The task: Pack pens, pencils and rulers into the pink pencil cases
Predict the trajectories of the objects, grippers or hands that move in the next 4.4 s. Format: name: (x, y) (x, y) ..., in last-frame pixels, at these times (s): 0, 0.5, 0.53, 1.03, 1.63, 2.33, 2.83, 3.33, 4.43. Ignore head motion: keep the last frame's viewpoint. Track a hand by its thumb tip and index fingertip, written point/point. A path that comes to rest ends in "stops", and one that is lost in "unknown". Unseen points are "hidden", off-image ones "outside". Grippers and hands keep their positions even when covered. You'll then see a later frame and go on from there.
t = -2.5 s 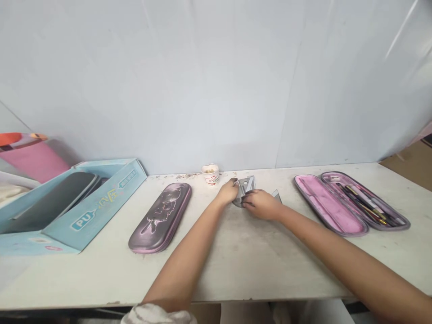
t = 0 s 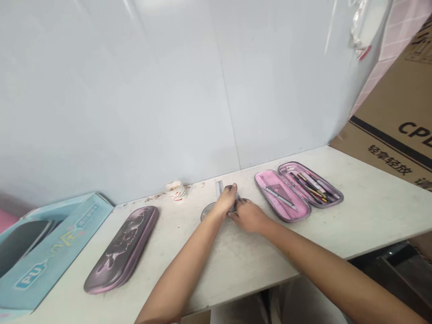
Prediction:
pink embossed pencil case: (298, 190) (298, 190) (298, 190) (298, 190) (298, 190) (298, 190) (298, 190) (298, 190) (285, 197)
small clear set square: (235, 205) (267, 183) (271, 183) (276, 190) (284, 195) (284, 195) (284, 195) (284, 195) hidden
clear gray protractor: (207, 212) (207, 212) (207, 212) (207, 212) (209, 214) (263, 190) (269, 191) (281, 194) hidden
short clear straight ruler: (219, 189) (219, 189) (219, 189) (219, 189) (219, 189) (219, 189) (220, 190) (220, 192) (285, 208)
left hand: (236, 183)/(237, 188) (266, 176)/(270, 173) (272, 177)/(273, 173) (261, 186)/(264, 188) (207, 202)/(209, 203) (263, 183)/(264, 179) (242, 178)/(241, 177) (215, 185)/(216, 185) (273, 224)/(275, 213)
right hand: (230, 213)/(234, 205) (272, 181)/(263, 177) (275, 181)/(267, 177) (275, 191)/(268, 185) (206, 228)/(210, 221) (270, 200)/(263, 186) (267, 194)/(261, 187) (220, 205)/(221, 202) (314, 183)/(314, 181)

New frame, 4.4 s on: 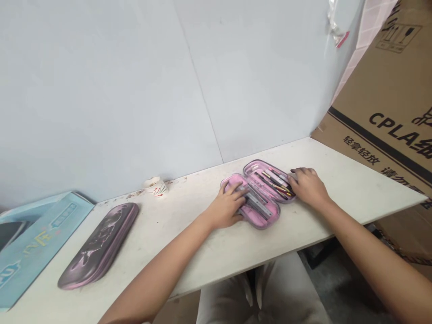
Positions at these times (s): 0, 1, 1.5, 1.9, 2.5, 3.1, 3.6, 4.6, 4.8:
pink embossed pencil case: (261, 192) (227, 183) (208, 189) (223, 190) (239, 196) (240, 194) (233, 197) (268, 171) (270, 168)
left hand: (245, 218)/(248, 208) (235, 178)/(227, 173) (206, 175)/(201, 178) (238, 183)/(225, 182) (258, 185)/(248, 184) (221, 185)/(221, 177) unknown
right hand: (288, 177)/(290, 175) (256, 180)/(254, 174) (229, 190)/(231, 194) (264, 188)/(262, 188) (256, 181)/(257, 182) (254, 177)/(251, 172) (253, 181)/(252, 176) (279, 158)/(282, 152) (277, 167)/(283, 159)

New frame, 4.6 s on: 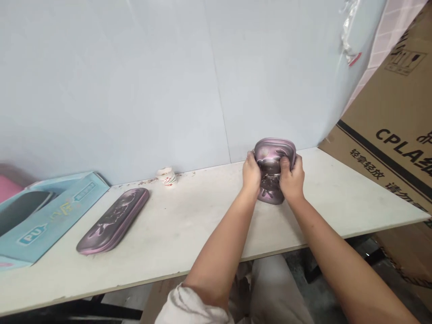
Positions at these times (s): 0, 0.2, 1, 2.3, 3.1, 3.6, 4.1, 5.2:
pink embossed pencil case: (273, 170) (274, 169) (171, 202) (167, 193) stops
pink embossed pencil case: (113, 221) (113, 221) (113, 221) (143, 225) (241, 166) (212, 170) (228, 179) (257, 176)
left hand: (251, 153)/(260, 150) (265, 176)/(256, 166) (166, 204)/(168, 197) (156, 212)/(162, 211) (239, 146)/(238, 157) (195, 170)/(210, 165) (223, 164)/(223, 171) (275, 167)/(269, 159)
right hand: (283, 159)/(287, 155) (281, 168)/(287, 163) unknown

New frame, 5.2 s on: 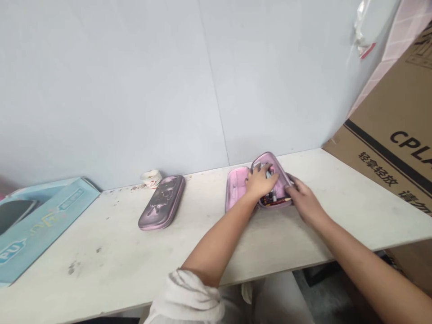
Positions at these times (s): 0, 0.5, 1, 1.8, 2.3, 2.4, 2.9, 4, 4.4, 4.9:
pink embossed pencil case: (260, 183) (229, 189) (209, 187) (266, 156) (274, 164) (273, 163) (243, 158) (273, 194) (242, 189) (244, 188)
bunch of pens, pencils and rulers: (272, 190) (216, 197) (200, 203) (200, 200) stops
thick pale pink pen: hidden hidden (211, 189) (211, 189) (211, 189) (211, 189) (211, 189) (211, 189) (211, 183) (211, 174)
left hand: (279, 173)/(273, 164) (223, 172)/(226, 165) (197, 184)/(198, 177) (234, 161)/(246, 165) (257, 154)/(267, 158) (255, 153)/(264, 156) (226, 159)/(238, 157) (260, 184)/(255, 178) (217, 190)/(210, 187) (204, 165)/(211, 170)
right hand: (286, 185)/(283, 173) (220, 183)/(222, 175) (206, 189)/(211, 176) unknown

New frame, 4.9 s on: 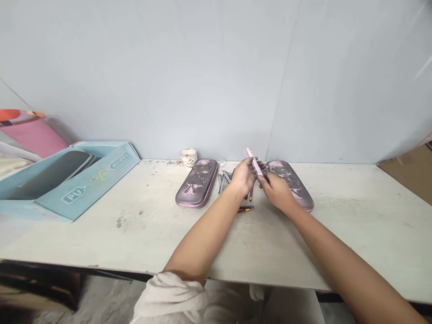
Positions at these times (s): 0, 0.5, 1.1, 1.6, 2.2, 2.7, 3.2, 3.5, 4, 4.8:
thick pale pink pen: (253, 163) (251, 171) (249, 178) stops
short black pen: (264, 176) (265, 214) (260, 203) (256, 194) stops
slim pink and white pen: hidden hidden (233, 176) (247, 175) (259, 193) (260, 194) (260, 194) (262, 193) (263, 191) (270, 190)
left hand: (251, 152)/(257, 159) (240, 151)/(247, 158) (236, 181)/(229, 178) (248, 172)/(246, 173) (254, 199)/(253, 197) (251, 197)/(251, 202) (251, 198)/(251, 199) (251, 198)/(252, 196) (250, 197)/(251, 196) (236, 191)/(240, 185)
right hand: (259, 177)/(259, 182) (268, 225)/(272, 227) (241, 194)/(245, 193) (259, 182)/(256, 180) (266, 190)/(265, 192) (272, 196)/(266, 195) (273, 193)/(272, 190) (273, 194)/(271, 189) (273, 195)/(271, 189) (277, 192)/(273, 190)

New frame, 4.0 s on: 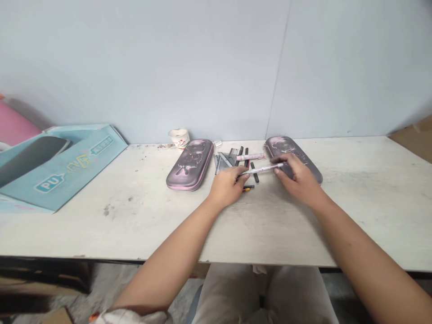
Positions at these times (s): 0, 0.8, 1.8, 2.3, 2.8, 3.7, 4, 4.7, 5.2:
pink embossed pencil case: (293, 159) (293, 159) (293, 159) (293, 159) (293, 159) (293, 159) (285, 164) (257, 163) (257, 163)
bunch of pens, pencils and rulers: (234, 165) (234, 165) (234, 165) (234, 165) (234, 165) (234, 165) (233, 169) (221, 165) (232, 160)
left hand: (248, 175)/(249, 175) (232, 170)/(236, 164) (249, 177)/(250, 185) (245, 176)/(247, 172) (243, 175)/(246, 172) (254, 174)/(250, 161) (257, 197)/(254, 175) (184, 162)/(179, 164) (183, 155)/(192, 157)
right hand: (275, 171)/(272, 164) (278, 168)/(274, 167) (278, 169)/(273, 167) (272, 172)/(270, 166) (275, 168)/(274, 175) (272, 170)/(272, 168) (286, 168)/(290, 158) (197, 180)/(206, 174) (204, 194)/(209, 185)

